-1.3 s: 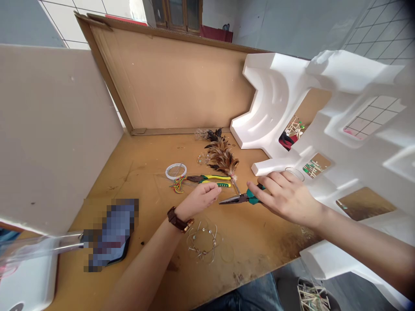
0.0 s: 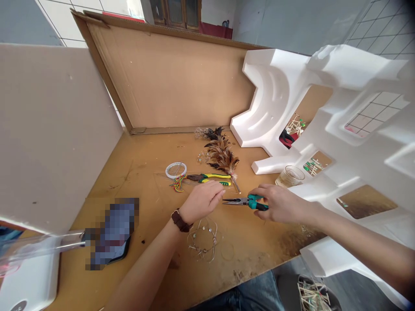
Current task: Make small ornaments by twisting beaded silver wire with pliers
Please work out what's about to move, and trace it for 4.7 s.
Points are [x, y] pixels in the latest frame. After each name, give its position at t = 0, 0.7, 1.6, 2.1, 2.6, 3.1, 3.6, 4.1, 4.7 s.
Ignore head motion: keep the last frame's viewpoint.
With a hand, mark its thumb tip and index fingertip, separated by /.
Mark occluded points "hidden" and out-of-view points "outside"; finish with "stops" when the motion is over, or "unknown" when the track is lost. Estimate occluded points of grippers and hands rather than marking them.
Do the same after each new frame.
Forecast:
beaded silver wire ornament: [204, 240] [204, 240] [204, 242] [203, 238] [202, 240] [202, 226] [202, 218] [204, 215] [205, 213]
left hand: [224, 191]/[221, 199] [225, 195]/[221, 207] [196, 224]/[194, 226] [196, 225]/[194, 226] [192, 225]/[191, 228] [195, 213]/[194, 217] [195, 207]/[193, 211] stops
right hand: [259, 211]/[252, 202] [242, 208]/[242, 201] [216, 200]/[214, 204] [215, 205]/[214, 207] [215, 208]/[214, 214] [217, 209]/[216, 215] [217, 207]/[215, 212] [220, 202]/[218, 207] [221, 198]/[219, 204]

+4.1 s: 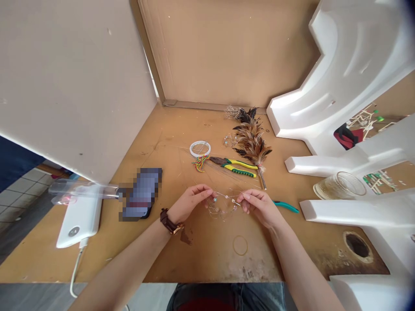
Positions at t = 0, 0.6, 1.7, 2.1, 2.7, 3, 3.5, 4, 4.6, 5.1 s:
beaded silver wire ornament: [224, 206] [224, 204] [223, 207] [221, 206] [222, 207] [222, 207] [223, 207] [226, 197] [230, 192] [230, 192]
right hand: [244, 196]/[240, 200] [246, 192]/[242, 198] [245, 193]/[240, 198] [242, 194]/[238, 196] [245, 193]/[240, 195] [245, 193]/[240, 194] [237, 198]/[233, 202] [247, 189]/[240, 192] stops

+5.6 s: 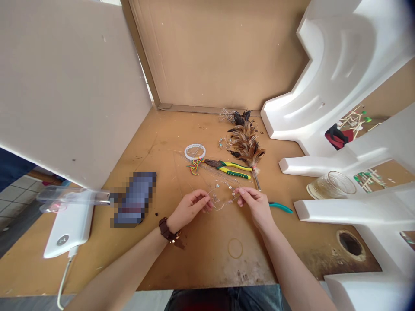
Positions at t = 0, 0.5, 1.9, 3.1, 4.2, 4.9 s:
beaded silver wire ornament: [223, 194] [215, 204] [212, 217] [214, 216] [215, 215] [221, 214]
left hand: [210, 197]/[209, 202] [202, 190]/[208, 191] [214, 201]/[213, 210] [212, 202]/[212, 203] [208, 197]/[210, 196] [212, 201]/[215, 202]
right hand: [241, 190]/[235, 192] [232, 195]/[227, 198] [222, 214]/[218, 216] [218, 216]/[217, 208] [225, 208]/[223, 201] [227, 207]/[228, 205]

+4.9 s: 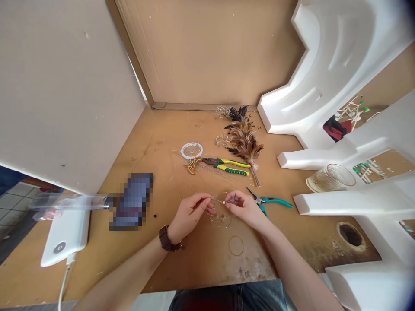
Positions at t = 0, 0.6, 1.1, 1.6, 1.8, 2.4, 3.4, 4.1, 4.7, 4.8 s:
beaded silver wire ornament: [220, 213] [220, 216] [221, 217] [222, 218] [223, 218] [217, 217] [217, 219] [216, 218] [213, 219] [213, 219]
left hand: [210, 201]/[213, 200] [215, 211]/[220, 210] [215, 215]/[216, 217] [214, 215]/[220, 212] [216, 213]/[222, 212] [213, 202]/[219, 207] [211, 199]/[214, 201] [211, 199]/[215, 203] [209, 198]/[211, 204] [209, 198]/[211, 204]
right hand: [226, 206]/[227, 203] [224, 211]/[224, 210] [223, 213]/[219, 205] [229, 213]/[225, 212] [229, 213]/[227, 212] [229, 212]/[226, 209] [228, 203]/[223, 198] [226, 209]/[222, 200] stops

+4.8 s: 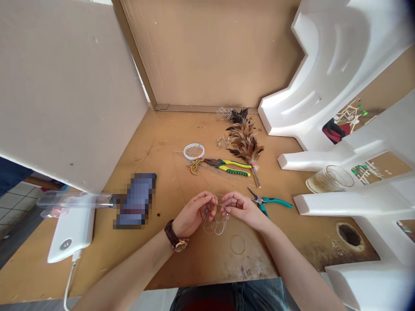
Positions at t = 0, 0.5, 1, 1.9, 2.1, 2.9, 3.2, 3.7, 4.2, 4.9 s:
teal-handled needle-nose pliers: [263, 203] [263, 205] [274, 210] [254, 221] [254, 221] [263, 218] [261, 219] [256, 219] [252, 216] [246, 220]
beaded silver wire ornament: [216, 218] [216, 223] [213, 225] [211, 227] [211, 227] [218, 212] [218, 210] [217, 207] [217, 211] [216, 217]
left hand: [213, 197]/[214, 203] [212, 198]/[215, 204] [212, 200]/[215, 205] [215, 205]/[219, 212] [215, 206]/[219, 213] [212, 201]/[217, 204] [215, 204]/[217, 207] [214, 201]/[214, 204] [214, 202]/[218, 208] [212, 202]/[217, 209]
right hand: [226, 209]/[224, 201] [267, 221]/[268, 197] [280, 221]/[272, 208] [268, 229]/[261, 221] [269, 232]/[261, 222] [277, 230]/[267, 219] [272, 230]/[265, 218] [268, 229]/[258, 213] [261, 226]/[254, 211] [254, 228]/[251, 213]

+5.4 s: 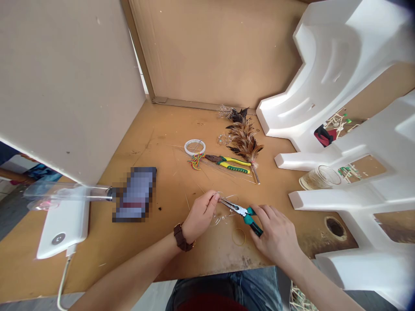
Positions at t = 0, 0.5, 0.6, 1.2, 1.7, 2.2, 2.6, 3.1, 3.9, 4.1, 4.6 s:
beaded silver wire ornament: [221, 210] [222, 211] [222, 212] [223, 205] [223, 208] [223, 209] [225, 206] [229, 206] stops
left hand: [219, 196]/[220, 205] [220, 196]/[219, 209] [220, 196]/[219, 210] [221, 198]/[225, 205] [220, 196]/[225, 207] [222, 200]/[231, 197] [222, 199]/[232, 198] [224, 198]/[226, 207] stops
right hand: [253, 223]/[250, 208] [253, 219]/[251, 205] [253, 219]/[251, 206] [260, 217]/[259, 206] [258, 221]/[255, 206] [257, 222]/[254, 209] [263, 222]/[256, 211] [262, 216]/[258, 204] [260, 217]/[256, 206] stops

